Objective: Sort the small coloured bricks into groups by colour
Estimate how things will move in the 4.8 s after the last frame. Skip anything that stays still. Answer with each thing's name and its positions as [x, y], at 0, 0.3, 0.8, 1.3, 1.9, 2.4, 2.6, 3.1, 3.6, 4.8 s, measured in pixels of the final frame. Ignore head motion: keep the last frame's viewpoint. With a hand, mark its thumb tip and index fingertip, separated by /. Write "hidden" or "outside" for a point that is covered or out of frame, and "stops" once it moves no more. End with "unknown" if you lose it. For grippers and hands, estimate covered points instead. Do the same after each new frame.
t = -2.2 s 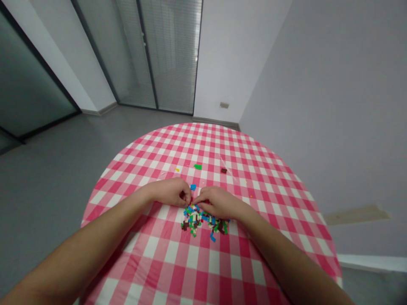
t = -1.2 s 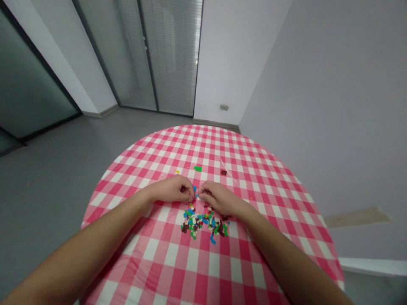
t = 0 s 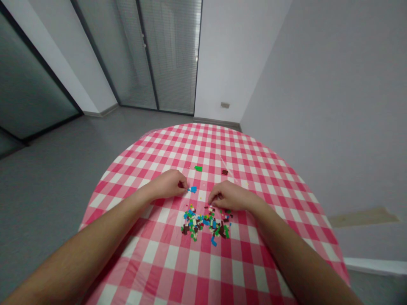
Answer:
left hand: [184, 191]/[184, 195] [188, 193]/[182, 196] [187, 191]/[181, 196] [187, 192]/[188, 195] [185, 193]/[188, 196] [183, 192]/[186, 197] [183, 190]/[187, 195] [181, 200]/[183, 206] [187, 212]/[193, 219] [195, 209]/[196, 216]
right hand: [217, 203]/[209, 207] [211, 197]/[206, 200] [206, 196]/[201, 198] [201, 191]/[201, 193] [200, 193]/[197, 194] [202, 192]/[198, 194] stops

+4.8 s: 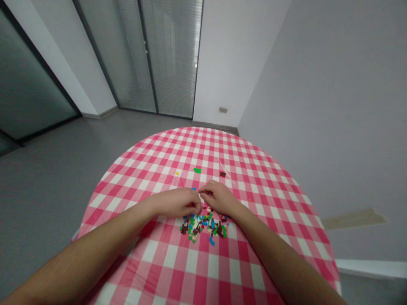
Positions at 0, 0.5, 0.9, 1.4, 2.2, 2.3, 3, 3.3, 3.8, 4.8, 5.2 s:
small blue brick: [199, 213] [189, 189] stops
small blue brick: hidden hidden hidden [210, 226] [202, 194] [201, 193] [197, 191] stops
small blue brick: hidden hidden hidden hidden hidden hidden hidden hidden hidden [219, 211] [204, 192]
left hand: [195, 209]/[195, 216] [186, 188]/[188, 193] [184, 189]/[186, 194] [185, 187]/[188, 191] [182, 189]/[188, 191] [182, 189]/[188, 192] [183, 189]/[189, 191] [183, 189]/[189, 191] [185, 199]/[188, 205] [180, 205]/[182, 211] [180, 203]/[182, 208]
right hand: [204, 194]/[198, 196] [204, 194]/[199, 197] [207, 200]/[203, 203] [216, 229]/[220, 226] [205, 193]/[202, 193] [204, 193]/[200, 193] [199, 190]/[199, 192] [199, 190]/[199, 192] [219, 209]/[213, 213] [225, 207]/[223, 211] [210, 196]/[204, 197]

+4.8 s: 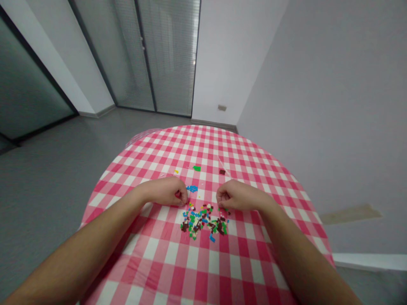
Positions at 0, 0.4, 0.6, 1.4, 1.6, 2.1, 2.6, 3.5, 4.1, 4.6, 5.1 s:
small blue brick: [219, 208] [203, 190] [200, 188] stops
small green brick: hidden hidden hidden hidden hidden hidden hidden hidden hidden [204, 213] [209, 181]
right hand: [225, 204]/[223, 208] [210, 193]/[204, 195] [204, 188]/[200, 191] [202, 188]/[200, 190] [200, 187]/[199, 190] [200, 187]/[197, 190] [209, 210]/[202, 212] [212, 214]/[204, 217] [212, 207]/[207, 210] [210, 210]/[205, 213] [212, 182]/[211, 187]

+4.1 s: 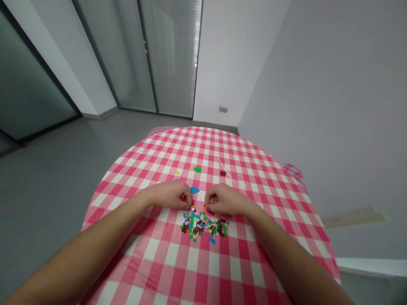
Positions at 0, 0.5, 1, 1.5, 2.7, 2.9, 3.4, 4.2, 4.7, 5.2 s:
small green brick: hidden [205, 214] [210, 183] [212, 185] [206, 177] [204, 175] [202, 172] stops
right hand: [212, 209]/[208, 211] [211, 211]/[205, 215] [213, 184]/[211, 188] [214, 187]/[213, 192] [210, 185]/[205, 180] [207, 185]/[204, 179] [206, 183]/[204, 175] [210, 183]/[202, 173] [210, 184]/[202, 174] [203, 212]/[197, 216]

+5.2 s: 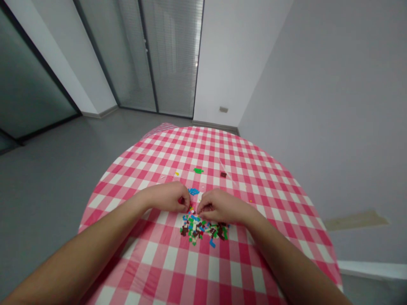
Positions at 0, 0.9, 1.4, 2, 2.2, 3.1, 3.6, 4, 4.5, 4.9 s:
small green brick: hidden [194, 221] [205, 189] [210, 183] [207, 180] [203, 173] stops
left hand: [183, 208]/[183, 215] [179, 211]/[184, 216] [180, 211]/[184, 216] [183, 211]/[183, 217] [183, 211]/[184, 217] [183, 210]/[184, 217] [182, 210]/[185, 217] [181, 213]/[190, 220] [181, 217]/[186, 223] [182, 219]/[186, 223]
right hand: [203, 214]/[197, 218] [198, 218]/[201, 224] [208, 193]/[208, 198] [215, 185]/[208, 184] [213, 185]/[206, 181] [212, 186]/[203, 176] [211, 185]/[202, 175] [212, 187]/[203, 176] [230, 208]/[224, 209] [233, 213]/[231, 216]

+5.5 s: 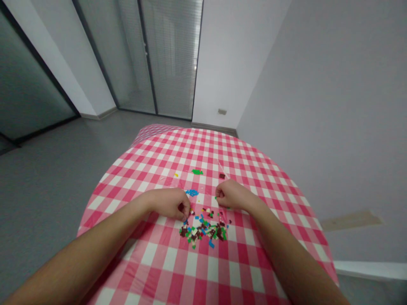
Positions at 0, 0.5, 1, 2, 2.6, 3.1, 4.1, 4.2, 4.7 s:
small green brick: [216, 197] [207, 187] [205, 180] [202, 175] stops
small green brick: hidden hidden hidden hidden hidden hidden [201, 223] [201, 221] [209, 184]
right hand: [223, 199]/[221, 203] [209, 188]/[207, 189] [207, 187]/[204, 181] [204, 186]/[201, 178] [201, 187]/[199, 177] [208, 200]/[203, 202] [204, 227]/[206, 228] [205, 224]/[207, 228] [210, 180]/[207, 185]

